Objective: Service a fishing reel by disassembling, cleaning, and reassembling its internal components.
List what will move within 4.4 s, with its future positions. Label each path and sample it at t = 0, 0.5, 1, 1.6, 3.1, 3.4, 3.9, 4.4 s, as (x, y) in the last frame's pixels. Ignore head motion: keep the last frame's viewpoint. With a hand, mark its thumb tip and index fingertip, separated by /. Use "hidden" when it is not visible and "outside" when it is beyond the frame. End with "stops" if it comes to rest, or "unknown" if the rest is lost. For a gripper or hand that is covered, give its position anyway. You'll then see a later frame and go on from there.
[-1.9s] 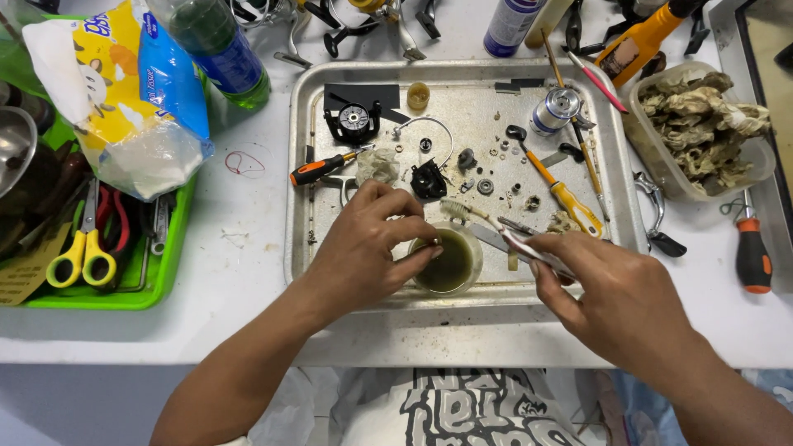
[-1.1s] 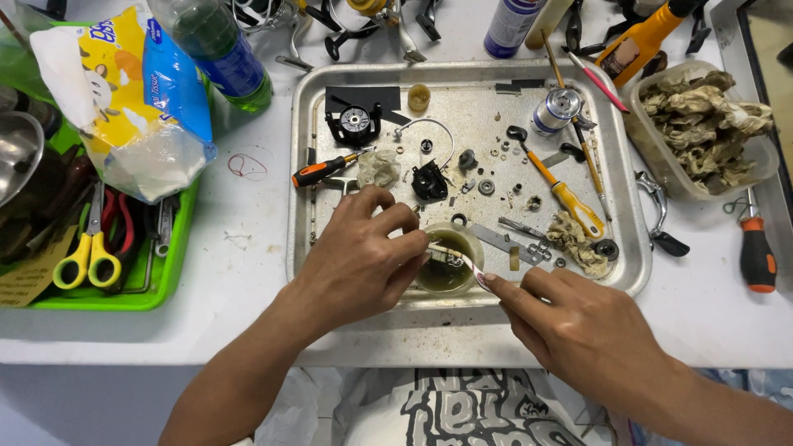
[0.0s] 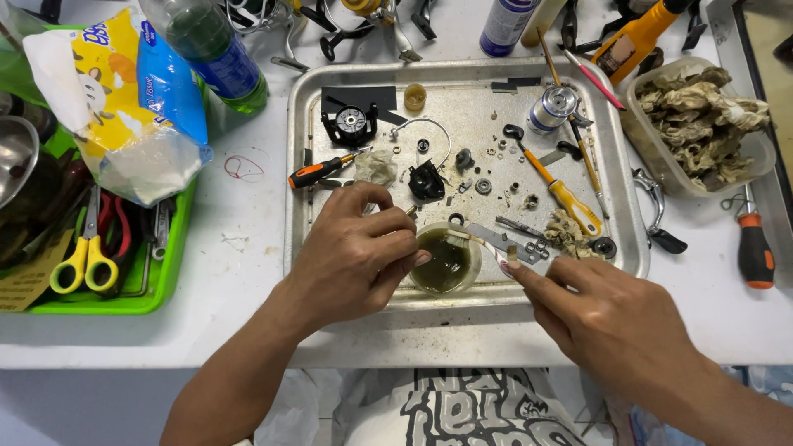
white and red toothbrush: (513, 265) (497, 276) (498, 277) (501, 278) (506, 261) (495, 272) (501, 261) (511, 263)
left hand: (426, 256)/(411, 253) (422, 251)/(421, 254) (417, 246)/(422, 254) (421, 246)/(428, 246) (417, 241)/(424, 249) (412, 234)/(416, 243) (415, 239)/(418, 246) (425, 249)/(406, 246)
right hand: (534, 296)/(509, 267) (527, 297)/(493, 272) (525, 293)/(491, 272) (526, 299)/(492, 275) (532, 281)/(503, 259) (522, 295)/(492, 269) (524, 292)/(497, 260) (535, 290)/(510, 259)

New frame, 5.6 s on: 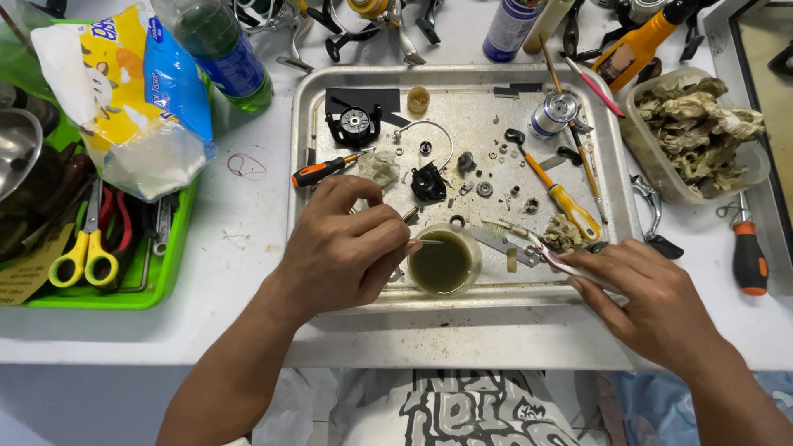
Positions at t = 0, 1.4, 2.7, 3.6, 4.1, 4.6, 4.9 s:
white and red toothbrush: (554, 258) (542, 276) (545, 283) stops
thin metal reel shaft: (418, 242) (420, 232) (458, 235) (471, 234) stops
left hand: (418, 237)/(396, 245) (415, 231)/(410, 225) (465, 229)/(449, 223) (396, 219)/(390, 214) (430, 255)/(430, 251) (427, 259)/(426, 247) (425, 260)/(423, 253)
right hand: (574, 287)/(564, 258) (562, 292)/(556, 276) (460, 237)/(467, 229) (477, 235)/(472, 224) (474, 233)/(481, 235) stops

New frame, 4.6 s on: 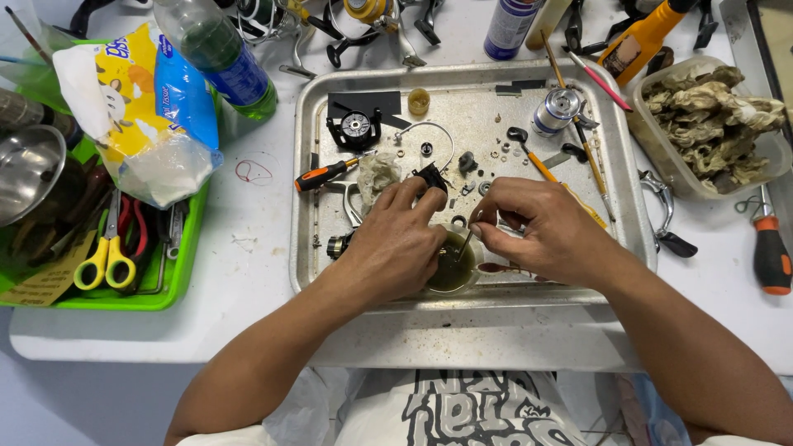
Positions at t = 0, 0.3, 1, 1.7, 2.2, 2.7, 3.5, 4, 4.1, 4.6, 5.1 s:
thin metal reel shaft: (470, 235) (467, 232) (490, 211) (462, 232) (480, 225) (465, 230) (474, 233) (472, 227) (471, 225) (455, 231) (473, 228)
left hand: (430, 254)/(430, 243) (428, 256)/(427, 249) (438, 244)/(436, 236) (448, 243)/(446, 235) (454, 249)/(451, 237) (455, 243)/(455, 237) (458, 256)/(451, 241) (449, 244)/(465, 229) (449, 244)/(465, 229) (455, 246)/(460, 234) (455, 251)/(458, 232)
right hand: (472, 227)/(486, 231) (471, 230)/(484, 233) (512, 198)/(505, 194) (464, 231)/(466, 230) (498, 210)/(500, 221) (467, 222)/(475, 221) (483, 227)/(485, 227) (484, 225)/(487, 215) (483, 222)/(486, 214) (458, 233)/(466, 228) (496, 222)/(487, 215)

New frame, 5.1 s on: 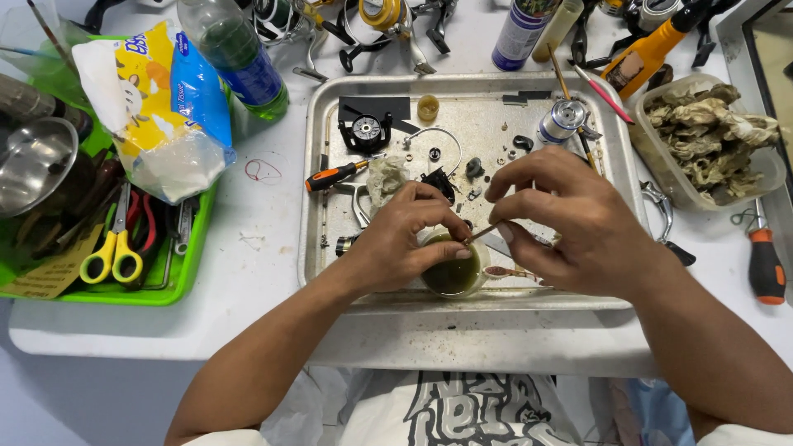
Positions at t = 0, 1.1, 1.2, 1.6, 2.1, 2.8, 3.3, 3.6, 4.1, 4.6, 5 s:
thin metal reel shaft: (482, 233) (469, 230) (469, 231) (472, 232) (475, 231) (482, 231) (466, 235) (476, 230) (463, 234) (476, 235) (482, 233)
right hand: (506, 227)/(497, 220) (473, 236)/(476, 224) (471, 238)/(478, 228) (490, 232)/(479, 222) (486, 233)/(492, 214) (498, 223)/(491, 212) (461, 237)/(472, 230) (487, 227)/(491, 213) (461, 239)/(473, 230) (485, 231)/(500, 222) (500, 227)/(517, 218)

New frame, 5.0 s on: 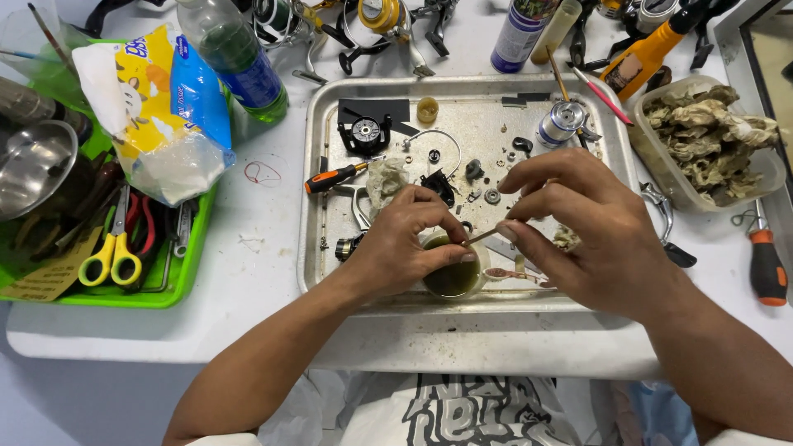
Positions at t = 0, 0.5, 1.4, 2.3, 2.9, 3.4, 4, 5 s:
thin metal reel shaft: (482, 235) (462, 235) (481, 236) (465, 233) (475, 240) (472, 234) (468, 238) (479, 237)
left hand: (467, 258)/(461, 242) (463, 248)/(472, 235) (470, 260)/(452, 245) (468, 247)/(475, 233) (473, 261)/(452, 247) (468, 248)/(482, 231) (474, 254)/(460, 243) (470, 253)/(478, 240)
right hand: (500, 229)/(516, 220) (472, 241)/(464, 227) (499, 234)/(509, 222) (472, 239)/(470, 223) (483, 241)/(497, 230) (483, 236)/(471, 223) (467, 243)/(475, 230) (484, 246)/(488, 230)

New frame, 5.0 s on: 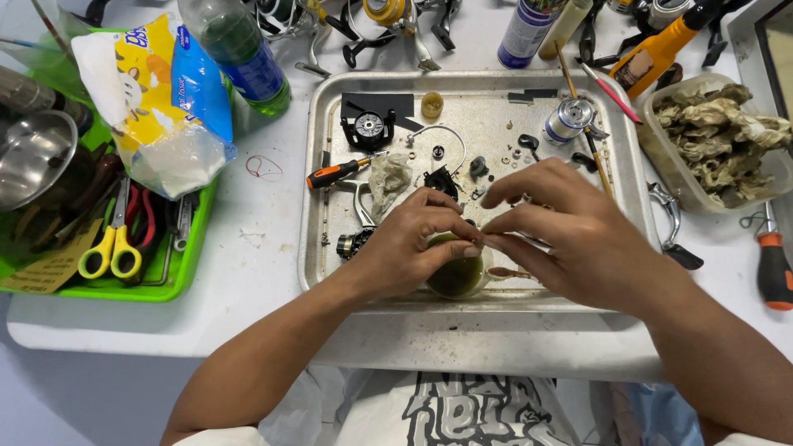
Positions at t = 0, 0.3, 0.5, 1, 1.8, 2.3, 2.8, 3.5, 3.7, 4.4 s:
thin metal reel shaft: (481, 237) (484, 235) (483, 229) (477, 232) (473, 231) (475, 230) (494, 211) (531, 184) (519, 197) (519, 201)
left hand: (471, 253)/(479, 240) (469, 253)/(484, 241) (466, 246)/(484, 236) (471, 255)/(465, 240) (471, 252)/(463, 244) (465, 241)/(482, 236) (468, 243)/(472, 235) (465, 249)/(460, 229) (461, 268)/(463, 242) (463, 273)/(463, 245)
right hand: (486, 246)/(491, 230) (503, 232)/(495, 221) (496, 231)/(491, 218) (486, 227)/(496, 210) (481, 223)/(490, 207) (480, 234)/(480, 217) (510, 201)/(514, 185) (567, 150)/(564, 143) (538, 176)/(537, 168) (536, 184)/(533, 177)

